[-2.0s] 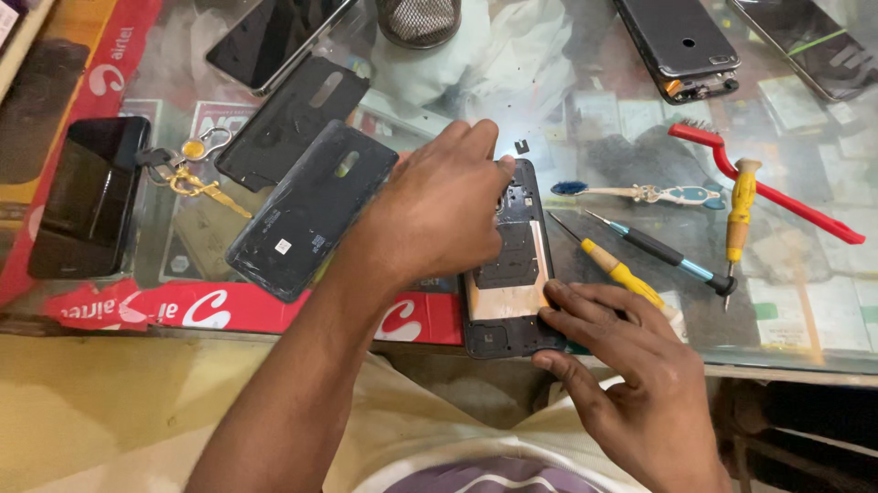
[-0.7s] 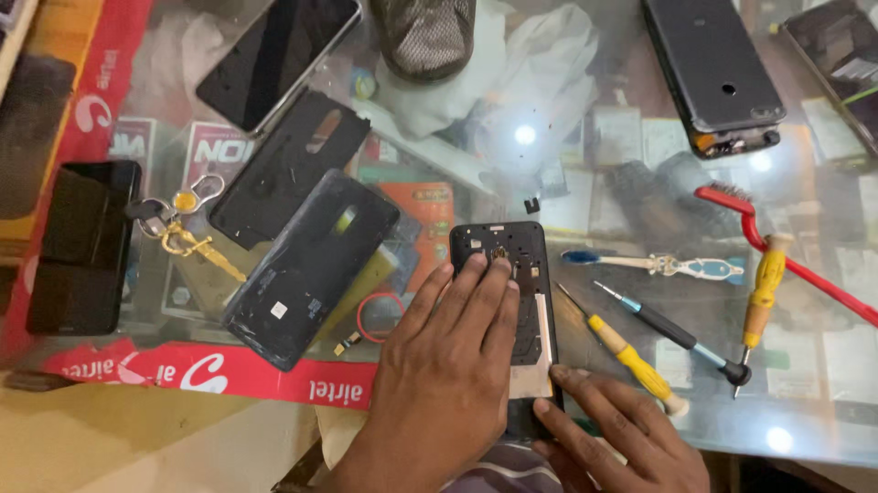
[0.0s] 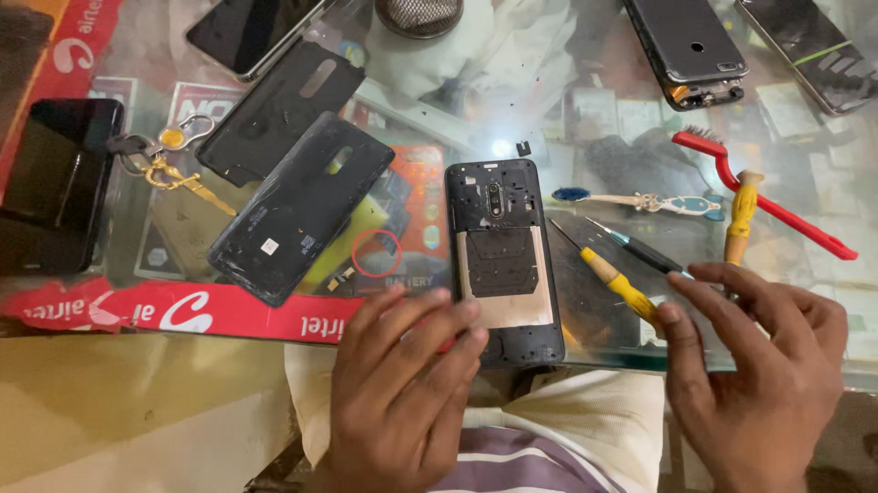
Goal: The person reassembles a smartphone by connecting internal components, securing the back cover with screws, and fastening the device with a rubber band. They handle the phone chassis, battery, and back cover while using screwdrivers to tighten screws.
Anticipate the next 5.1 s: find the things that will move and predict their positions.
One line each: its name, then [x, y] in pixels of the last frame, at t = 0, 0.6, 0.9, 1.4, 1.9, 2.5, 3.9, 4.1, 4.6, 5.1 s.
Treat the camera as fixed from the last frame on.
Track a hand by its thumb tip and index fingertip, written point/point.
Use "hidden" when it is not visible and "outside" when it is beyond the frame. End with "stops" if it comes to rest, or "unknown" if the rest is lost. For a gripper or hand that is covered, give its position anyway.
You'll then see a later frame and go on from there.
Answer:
black and teal precision screwdriver: [656, 259] [703, 231] [592, 233] [377, 243] [342, 219] [514, 211] [634, 203] [626, 202] stops
left hand: [462, 364]/[469, 330] [395, 367]/[354, 343] [412, 344]/[359, 323] [431, 341]/[383, 320] [436, 340]/[391, 321] [426, 342]/[377, 322] [533, 276]/[525, 213] [533, 268]/[523, 211] [532, 263]/[519, 207] [532, 261]/[519, 208]
right hand: [669, 308]/[681, 286] [726, 252]/[734, 223] [625, 254]/[633, 228] [413, 254]/[405, 222] [374, 231]/[366, 200] [566, 230]/[569, 206] [680, 233]/[683, 214] [671, 228]/[671, 213] [660, 227]/[662, 205] [660, 228]/[657, 206]

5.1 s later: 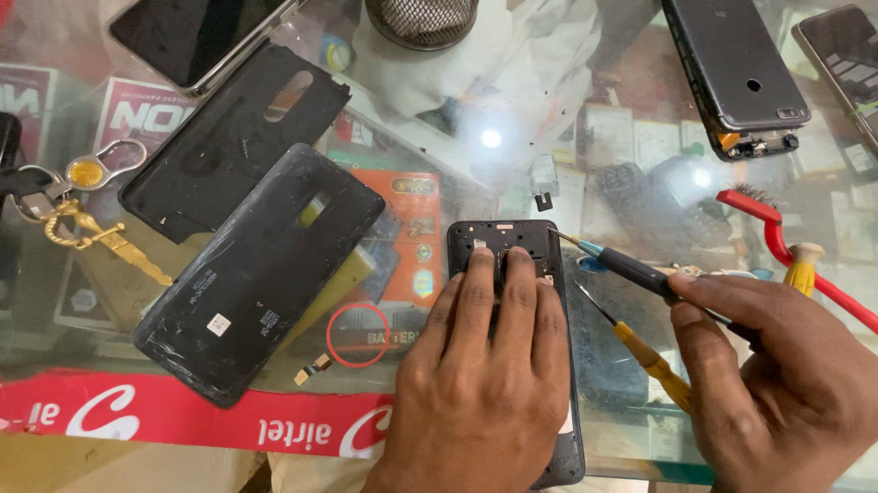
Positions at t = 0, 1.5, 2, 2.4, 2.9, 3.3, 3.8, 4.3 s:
black and teal precision screwdriver: [656, 282] [657, 274] [656, 278] [655, 281] [708, 282] [702, 284] [672, 286] [722, 248]
left hand: [546, 345]/[532, 276] [534, 278]/[532, 248] [531, 280]/[537, 236] [525, 278]/[535, 227] [529, 277]/[541, 225] [518, 269]/[539, 222] [520, 269]/[537, 229] [512, 300]/[528, 247]
right hand: [694, 306]/[693, 281] [695, 286]/[690, 259] [684, 286]/[682, 260] [672, 284]/[673, 259] [728, 296]/[735, 270] [712, 289]/[719, 263] [682, 288]/[684, 260] [716, 267]/[733, 244]

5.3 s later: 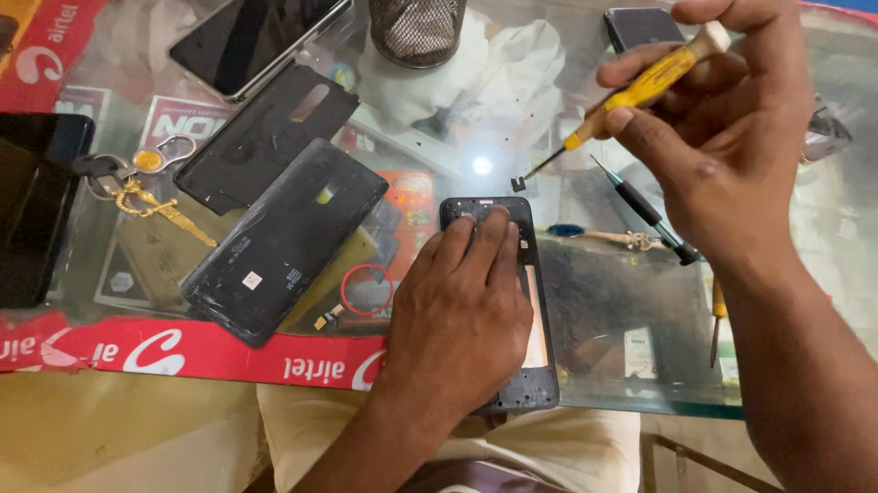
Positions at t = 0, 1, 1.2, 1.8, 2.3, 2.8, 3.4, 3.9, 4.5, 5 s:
yellow screwdriver with white cap: [627, 101] [599, 133] [590, 136] [574, 154] [587, 147] [585, 148] [586, 152] [589, 142] [580, 148] [585, 152]
right hand: [617, 122]/[683, 42] [579, 153]/[620, 67] [566, 163]/[618, 67] [546, 192]/[615, 103] [552, 189]/[639, 83] [544, 191]/[631, 89] [542, 188]/[630, 93] [562, 184]/[636, 89] [545, 184]/[626, 98] [549, 194]/[638, 108]

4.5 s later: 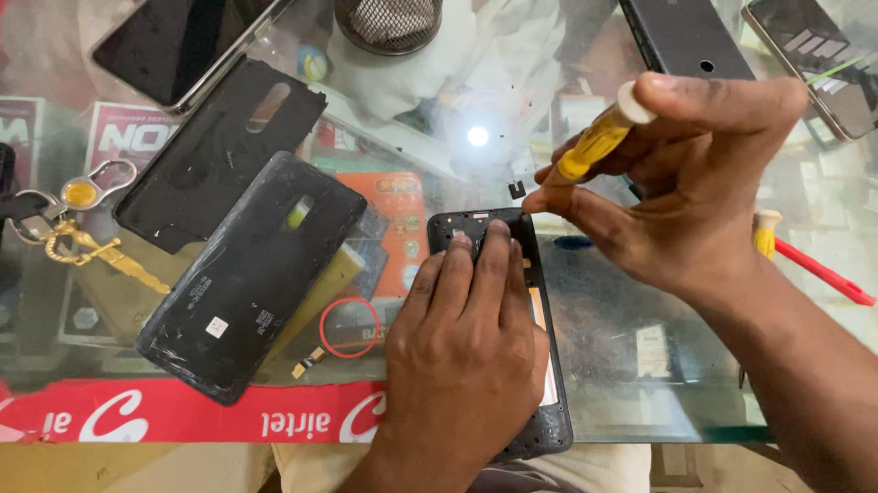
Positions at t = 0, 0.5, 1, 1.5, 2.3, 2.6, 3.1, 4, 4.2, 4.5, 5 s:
yellow screwdriver with white cap: [589, 149] [595, 155] [584, 159] [598, 141] [593, 157] [850, 80] [798, 342] [731, 303] [763, 314] [787, 321] [768, 320]
left hand: [516, 306]/[503, 241] [517, 308]/[502, 243] [519, 308]/[502, 245] [521, 304]/[505, 235] [517, 301]/[501, 248] [519, 297]/[508, 231] [487, 284]/[487, 241] [492, 287]/[494, 249] [497, 276]/[495, 248] [495, 273]/[499, 232] [427, 313]/[432, 280]
right hand: [546, 189]/[649, 93] [552, 200]/[664, 106] [563, 184]/[637, 101] [559, 186]/[653, 92] [558, 181]/[669, 119] [699, 120]/[848, 54] [713, 327]/outside [677, 299]/[826, 269] [712, 309]/[868, 287] [751, 313]/outside [724, 315]/[862, 288]

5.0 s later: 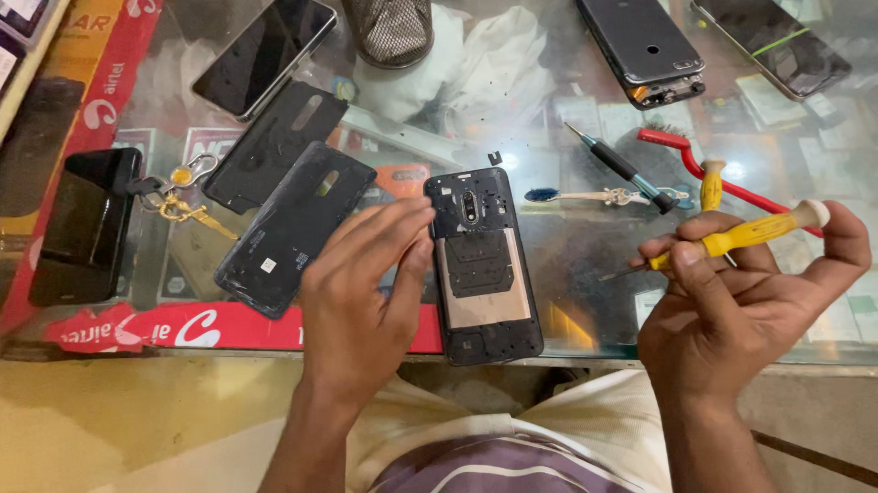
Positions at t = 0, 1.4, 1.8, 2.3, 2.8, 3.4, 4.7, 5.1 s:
black and teal precision screwdriver: [619, 166] [619, 166] [619, 166] [619, 166] [635, 141] [362, 234] [389, 218] [561, 212]
yellow screwdriver with white cap: [716, 245] [723, 287] [618, 268] [568, 269] stops
left hand: [421, 247]/[423, 220] [526, 311]/[511, 276] [535, 312]/[509, 270] [527, 310]/[510, 270] [532, 306]/[513, 267] [559, 321]/[546, 273] [554, 314]/[536, 280] [527, 309]/[513, 267]
right hand: [682, 248]/[808, 215] [727, 295]/[732, 291] [620, 292]/[642, 284] [652, 248]/[666, 227] [645, 153]/[651, 126] [390, 242]/[369, 215] [420, 224]/[395, 197] [602, 222]/[588, 197]

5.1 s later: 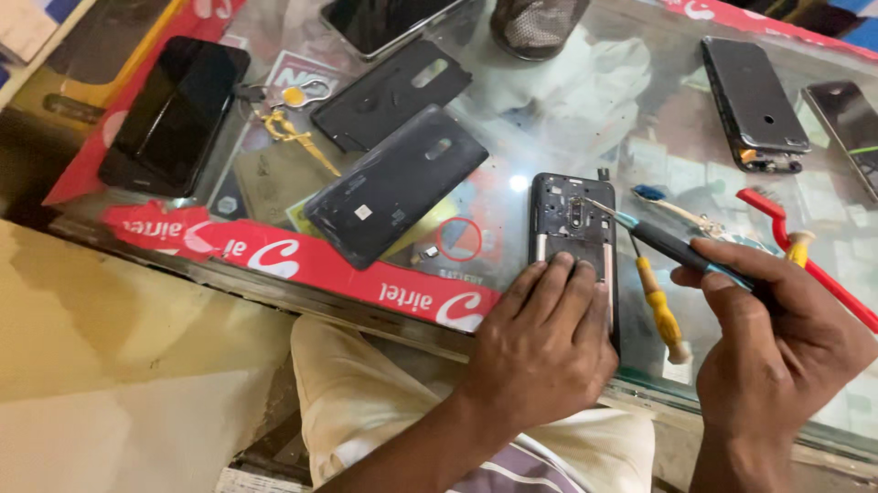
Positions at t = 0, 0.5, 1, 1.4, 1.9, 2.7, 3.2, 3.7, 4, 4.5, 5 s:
black and teal precision screwdriver: [672, 248] [659, 288] [640, 301] [641, 312] [684, 312] [670, 286] [676, 290] [679, 306] [682, 300] [639, 282] [631, 283]
left hand: [599, 330]/[594, 286] [592, 338]/[589, 292] [594, 345]/[590, 299] [591, 343]/[594, 297] stops
right hand: [715, 269]/[707, 241] [699, 311]/[694, 285] [699, 328]/[678, 295] [701, 347]/[683, 315] [734, 348]/[720, 318] [710, 309]/[700, 290] [718, 316]/[708, 292] [729, 335]/[716, 311] [729, 317]/[712, 299] [682, 313]/[673, 280] [674, 312]/[664, 275]

